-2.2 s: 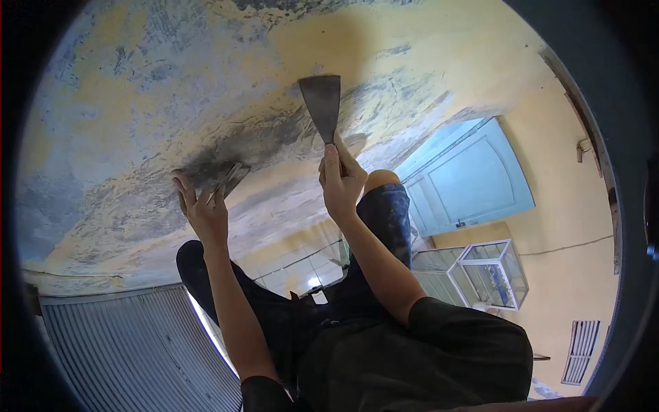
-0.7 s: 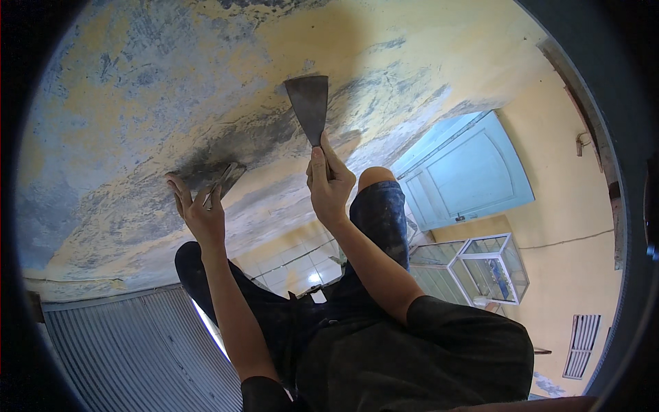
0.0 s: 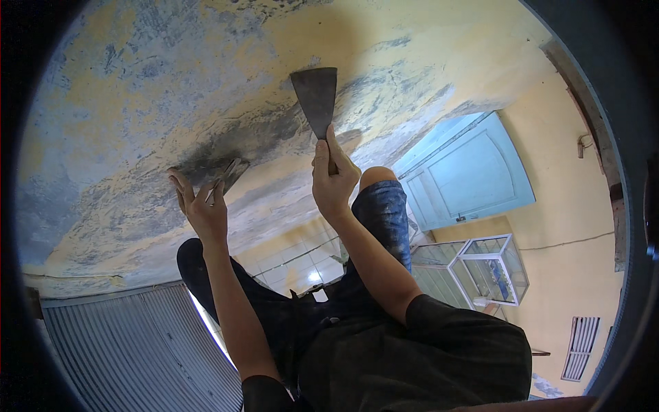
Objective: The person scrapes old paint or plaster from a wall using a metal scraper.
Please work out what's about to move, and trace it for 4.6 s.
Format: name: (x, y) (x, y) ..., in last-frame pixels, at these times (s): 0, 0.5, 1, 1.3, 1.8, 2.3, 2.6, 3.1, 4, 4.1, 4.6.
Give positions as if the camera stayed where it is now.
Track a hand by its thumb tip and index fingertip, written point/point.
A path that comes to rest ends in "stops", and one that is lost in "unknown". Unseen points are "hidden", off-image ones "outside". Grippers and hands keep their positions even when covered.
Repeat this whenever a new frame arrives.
metal scraper with wooden handle: (319, 121) (318, 119) (324, 122) (324, 121) (324, 118) (349, 94) (335, 114) (329, 117) (358, 61) (351, 78) (336, 113)
right hand: (321, 143)/(330, 123) (323, 140)/(323, 123) (328, 148)/(330, 125) (328, 147)/(330, 124) (325, 141)/(329, 121) (351, 118)/(356, 98) (336, 140)/(341, 119) (331, 144)/(335, 123) (357, 89)/(361, 70) (352, 101)/(357, 80) (340, 138)/(345, 116)

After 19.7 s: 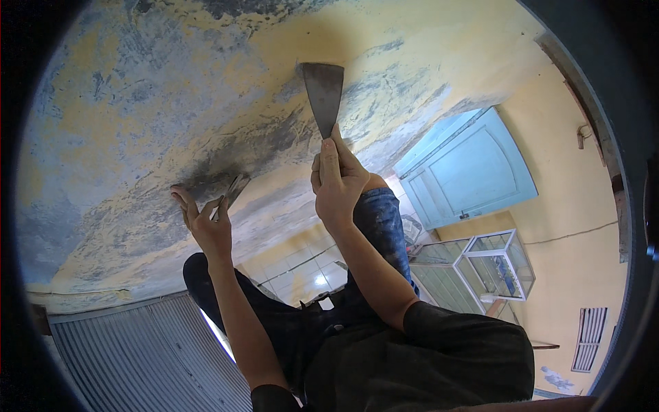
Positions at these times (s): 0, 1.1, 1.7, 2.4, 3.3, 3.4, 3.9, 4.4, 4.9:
metal scraper with wooden handle: (325, 119) (330, 144) (289, 187) (285, 206) (289, 165) (284, 162) (281, 149) (274, 159) (287, 156)
flat rectangular metal scraping plate: (233, 192) (272, 216) (286, 236) (277, 252) (269, 199) (263, 200) (261, 191) (284, 217) (300, 207)
left hand: (224, 200)/(219, 198) (265, 208)/(264, 206) (274, 223)/(279, 225) (277, 248)/(268, 247) (305, 218)/(282, 234) (298, 213)/(275, 233) (291, 193)/(269, 215) (283, 199)/(267, 220) (293, 195)/(285, 207)
right hand: (326, 143)/(328, 125) (335, 163)/(325, 168) (286, 208)/(288, 200) (297, 196)/(303, 155) (288, 136)/(291, 93) (283, 133)/(284, 92) (284, 119)/(291, 85) (279, 128)/(282, 96) (287, 123)/(287, 97)

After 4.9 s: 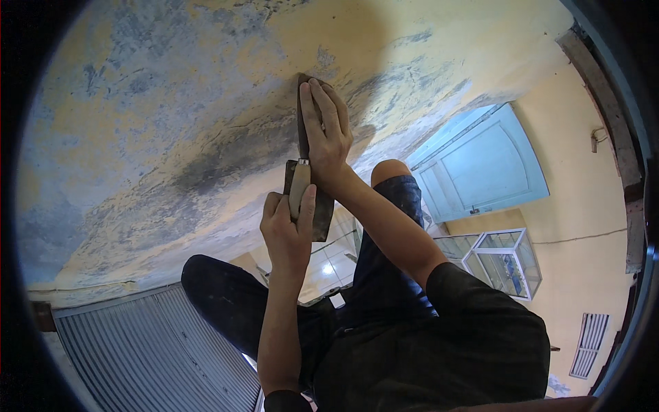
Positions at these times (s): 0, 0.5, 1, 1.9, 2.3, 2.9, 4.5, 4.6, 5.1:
metal scraper with wooden handle: (304, 149) (306, 153) (305, 151) (309, 151) (313, 144) (311, 152) (318, 154) (316, 153) (312, 152)
flat rectangular metal scraping plate: (317, 204) (324, 204) (321, 202) (325, 201) (328, 196) (328, 201) (341, 205) (338, 203) (330, 201)
left hand: (309, 191)/(300, 203) (317, 194)/(310, 205) (313, 191)/(306, 200) (318, 192)/(311, 199) (319, 188)/(310, 195) (320, 192)/(313, 202) (335, 192)/(327, 201) (332, 191)/(325, 202) (320, 188)/(312, 197)

